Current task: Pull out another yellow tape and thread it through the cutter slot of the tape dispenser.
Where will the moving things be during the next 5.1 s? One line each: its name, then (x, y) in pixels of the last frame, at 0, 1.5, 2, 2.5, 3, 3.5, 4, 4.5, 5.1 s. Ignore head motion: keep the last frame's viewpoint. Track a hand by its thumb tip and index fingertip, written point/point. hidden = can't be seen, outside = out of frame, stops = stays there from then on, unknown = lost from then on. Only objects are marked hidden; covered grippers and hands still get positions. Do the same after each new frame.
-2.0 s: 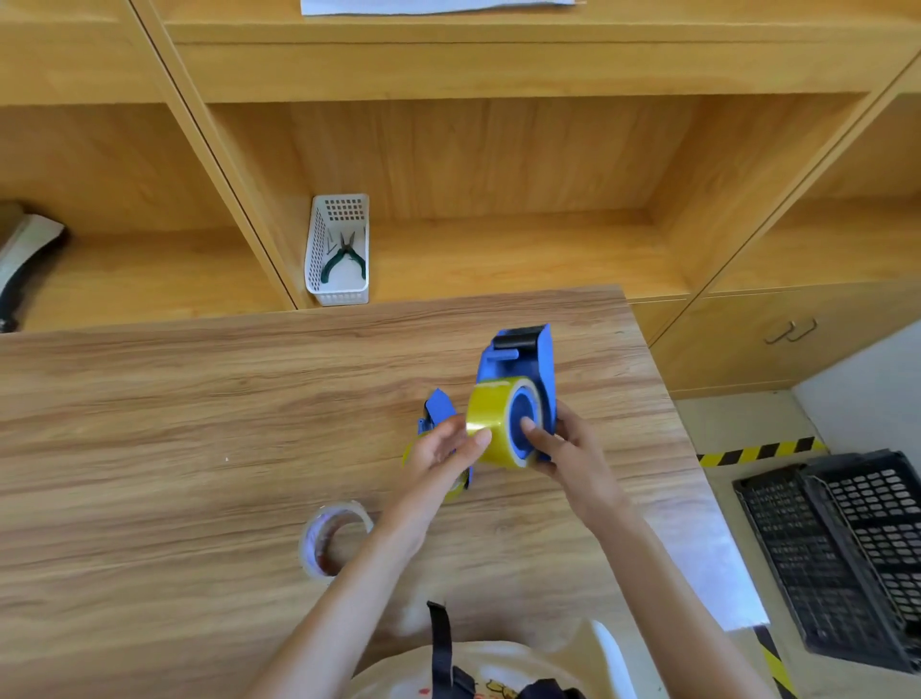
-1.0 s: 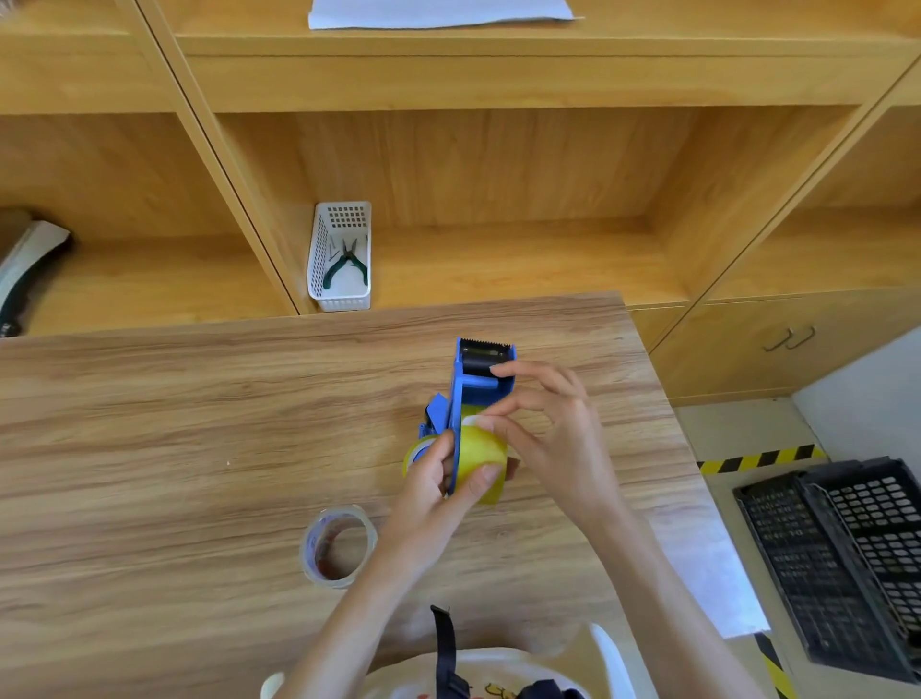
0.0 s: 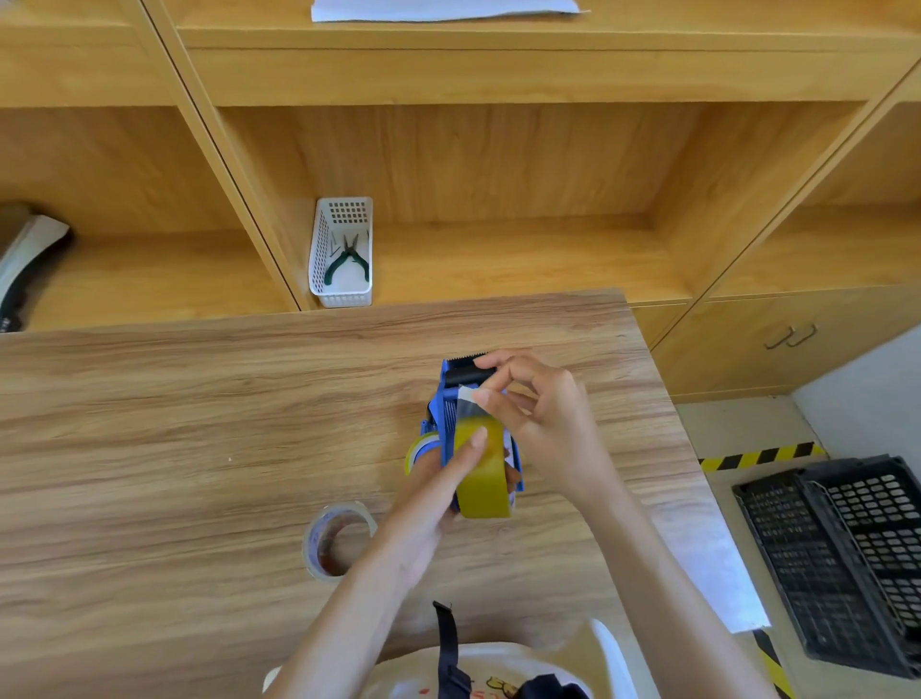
blue tape dispenser with yellow tape roll: (479, 438) (485, 451) (473, 447) (486, 445) (473, 451) (466, 449) (465, 449) (461, 447) (467, 443)
left hand: (496, 432)/(509, 445) (508, 472)/(506, 477) (491, 499)/(500, 466) (505, 511)/(512, 472) (485, 478)/(505, 466) (476, 441)/(497, 471) (482, 447)/(494, 470) (469, 435)/(484, 477) (478, 440)/(490, 482)
right hand: (480, 392)/(484, 402) (512, 355)/(518, 368) (518, 351)/(526, 365) (525, 353)/(532, 366) (527, 350)/(532, 366) (529, 351)/(532, 367) (538, 352)/(541, 366) (504, 340)/(510, 354) (485, 327)/(485, 337)

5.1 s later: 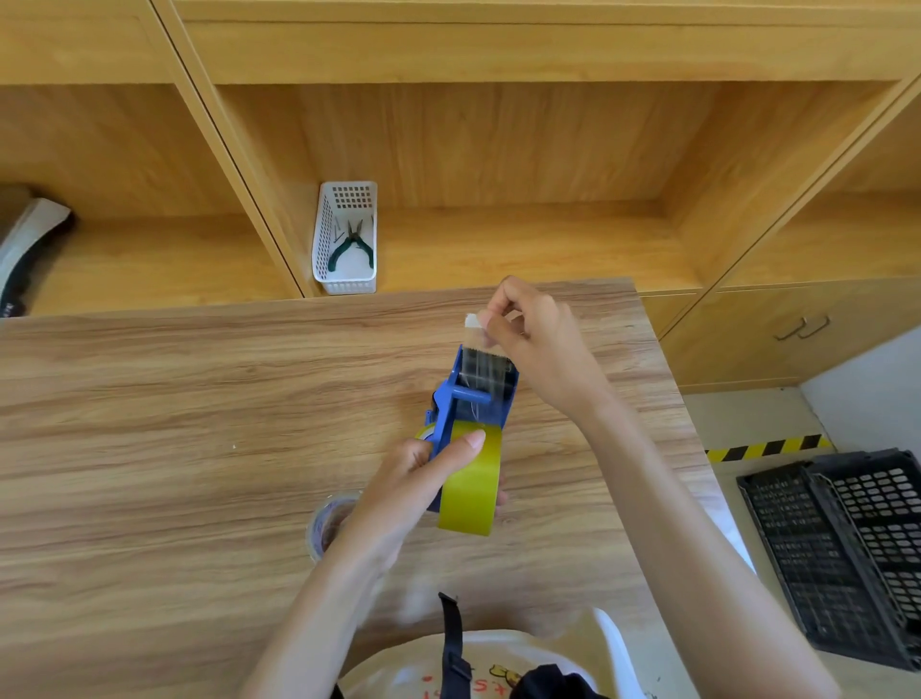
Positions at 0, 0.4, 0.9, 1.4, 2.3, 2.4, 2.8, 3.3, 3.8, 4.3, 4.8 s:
blue tape dispenser with yellow tape roll: (473, 437) (470, 430) (464, 431) (465, 429) (472, 431) (472, 430) (478, 427) (483, 435) (488, 450) (519, 439) (523, 426)
left hand: (484, 434)/(496, 476) (475, 445)/(497, 466) (478, 469)/(497, 458) (461, 409)/(493, 458) (471, 430)/(488, 490) (471, 430)/(489, 487) (476, 433)/(492, 486) (473, 436)/(499, 494) (472, 434)/(494, 493) (503, 412)/(520, 450) (421, 435)/(424, 427)
right hand: (493, 317)/(493, 328) (491, 305)/(498, 321) (491, 314)/(487, 326) (493, 302)/(495, 315) (500, 322)/(502, 332) (495, 329)/(502, 343) (496, 362)/(461, 373) (502, 386)/(474, 371) (535, 372)/(488, 357) (517, 417)/(510, 398) (505, 407)/(513, 380)

